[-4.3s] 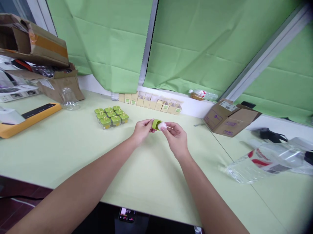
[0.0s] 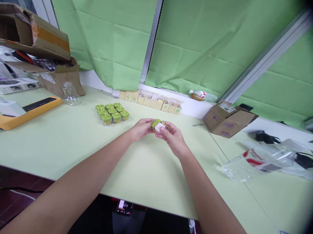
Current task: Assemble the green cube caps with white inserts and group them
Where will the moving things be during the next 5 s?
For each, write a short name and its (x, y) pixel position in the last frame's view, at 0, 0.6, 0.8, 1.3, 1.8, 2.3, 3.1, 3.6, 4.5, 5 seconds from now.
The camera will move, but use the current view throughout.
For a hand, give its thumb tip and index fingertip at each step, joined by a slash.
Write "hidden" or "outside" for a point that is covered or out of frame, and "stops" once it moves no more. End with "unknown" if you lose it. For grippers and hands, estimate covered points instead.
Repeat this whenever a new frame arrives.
green cube cap: (156, 124) (159, 127) (163, 129) (165, 129) (158, 133) (157, 133) (183, 132) (188, 133) (197, 134) (197, 134)
white insert: (159, 127) (162, 130) (163, 133) hidden hidden hidden hidden hidden hidden hidden
clear plastic cube base: hidden hidden hidden (150, 129) (154, 134) (153, 134) (181, 134) (185, 135) (195, 138) (195, 138)
green cube cap: (125, 114) (125, 114) (125, 114) (125, 114) (125, 114) (125, 114) (125, 114) (135, 119) (157, 130) (167, 128)
clear plastic cube base: (125, 118) (125, 118) (125, 118) (125, 118) (125, 118) (125, 118) (125, 118) (136, 124) (157, 135) (153, 130)
left hand: (159, 121)/(160, 123) (160, 123)/(160, 125) (156, 118)/(156, 121) (155, 136)/(155, 123) (161, 143)/(163, 130) (160, 141)/(162, 130) (152, 125)/(153, 123) (135, 113)/(131, 105) (158, 134)/(163, 126) (157, 134)/(156, 125)
right hand: (162, 128)/(160, 122) (167, 126)/(160, 124) (163, 127)/(162, 125) (165, 126)/(166, 127) (159, 129)/(158, 128) (158, 129)/(157, 129) (185, 129)/(184, 129) (191, 126)/(193, 124) (159, 130)/(161, 130) (169, 123)/(169, 125)

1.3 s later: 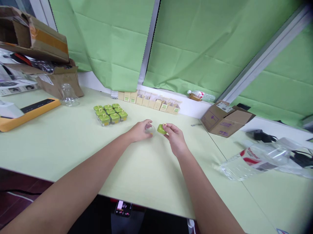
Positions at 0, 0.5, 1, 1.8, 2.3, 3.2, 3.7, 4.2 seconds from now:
green cube cap: (162, 129) (156, 133) (154, 133) (181, 132) (185, 132) (194, 133) stops
clear plastic cube base: (148, 129) (152, 134) (151, 134) (179, 134) (183, 135) (192, 137) stops
green cube cap: (123, 114) (123, 114) (123, 114) (123, 114) (133, 120) (155, 131) (164, 128) (157, 130)
clear plastic cube base: (124, 119) (124, 119) (124, 119) (124, 119) (135, 125) (155, 135) (151, 130) (143, 125)
left hand: (153, 136)/(154, 124) (159, 143)/(161, 130) (158, 141)/(160, 130) (150, 125)/(151, 123) (133, 113)/(129, 105) (156, 134)/(161, 126) (155, 134)/(154, 126) (159, 132)/(162, 126)
right hand: (163, 126)/(164, 127) (157, 129)/(156, 129) (156, 129)/(155, 129) (183, 129)/(182, 129) (189, 126)/(191, 123) (157, 130)/(159, 130) (167, 123)/(167, 125) (161, 126)/(163, 128)

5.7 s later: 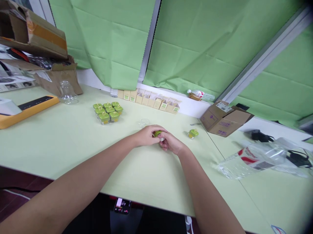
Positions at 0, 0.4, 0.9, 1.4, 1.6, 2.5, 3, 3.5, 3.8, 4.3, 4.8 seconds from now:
green cube cap: (157, 133) (156, 132) (156, 130) (154, 124) (154, 124) (158, 130) (158, 129) (158, 127) (157, 127) (159, 127) (153, 125)
white insert: (162, 139) (162, 139) (161, 138) (168, 126) (164, 130) hidden hidden hidden hidden hidden (162, 131)
left hand: (159, 139)/(169, 133) (159, 139)/(166, 132) (155, 135)/(161, 129) (154, 128)/(157, 121) (154, 127)/(157, 121) (160, 132)/(165, 127) (160, 127)/(162, 124) (164, 132)/(158, 132) (163, 132)/(159, 132) (165, 132)/(162, 131) (160, 127)/(155, 129)
right hand: (158, 137)/(158, 138) (158, 136)/(157, 134) (158, 134)/(156, 133) (164, 126)/(166, 122) (162, 131)/(163, 126) (158, 131)/(157, 131) (157, 129)/(157, 128) (158, 131)/(159, 131) (158, 132)/(157, 130) (159, 131)/(159, 130) (171, 123)/(172, 124)

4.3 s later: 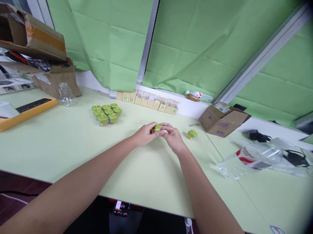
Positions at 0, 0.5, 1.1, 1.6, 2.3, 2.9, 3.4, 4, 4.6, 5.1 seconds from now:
left hand: (164, 133)/(161, 132) (158, 128)/(154, 130) (156, 122)/(155, 126) (155, 120)/(160, 129) (159, 123)/(162, 124) (159, 124)/(162, 125) (158, 122)/(162, 124) (153, 118)/(158, 122) (155, 119)/(159, 124) (154, 119)/(156, 129)
right hand: (158, 132)/(157, 131) (170, 124)/(171, 125) (164, 126)/(165, 125) (157, 129)/(155, 129) (155, 128)/(152, 127) (156, 127)/(153, 127) (158, 125)/(157, 125) (124, 213)/(124, 199) (123, 206)/(121, 196) (153, 155)/(149, 156)

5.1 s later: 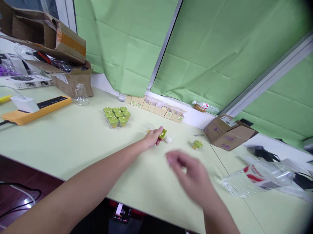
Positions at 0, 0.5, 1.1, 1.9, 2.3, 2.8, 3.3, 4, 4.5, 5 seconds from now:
green cube cap: (163, 134) (163, 135) (163, 136) (163, 137) (164, 134) (161, 134) (161, 133) (164, 134) (162, 132) (159, 129)
white insert: (168, 139) hidden hidden hidden hidden (167, 139) (169, 137) (183, 135) (179, 133) (171, 133)
left hand: (163, 126)/(164, 136) (163, 126)/(165, 137) (161, 130)/(163, 136) (164, 133)/(164, 135) (164, 131)/(168, 134) (161, 128)/(163, 133) (159, 128)/(162, 132) (164, 131)/(169, 135) (161, 129)/(166, 133) (159, 126)/(162, 128)
right hand: (165, 164)/(160, 164) (164, 135)/(163, 129) (164, 136)/(163, 133) (165, 135)/(165, 135) (166, 134)/(166, 130) (168, 143)/(166, 136) (167, 140)/(167, 134) (186, 131)/(178, 134) (183, 131)/(177, 131) (172, 131)/(173, 131)

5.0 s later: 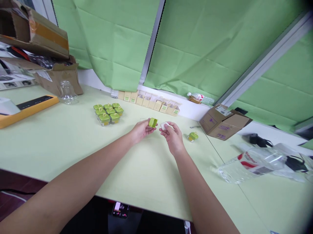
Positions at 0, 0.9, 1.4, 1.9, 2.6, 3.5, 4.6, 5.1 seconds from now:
white insert: (164, 126) (165, 126) (160, 125) (159, 124) (158, 124) (157, 127) (157, 126) (155, 123)
right hand: (165, 124)/(167, 124) (163, 126)/(167, 121) (158, 127)/(162, 123) (159, 127)/(163, 122) (159, 128)/(161, 122) (158, 132)/(157, 124) (157, 131)/(156, 124) (154, 129)/(159, 119)

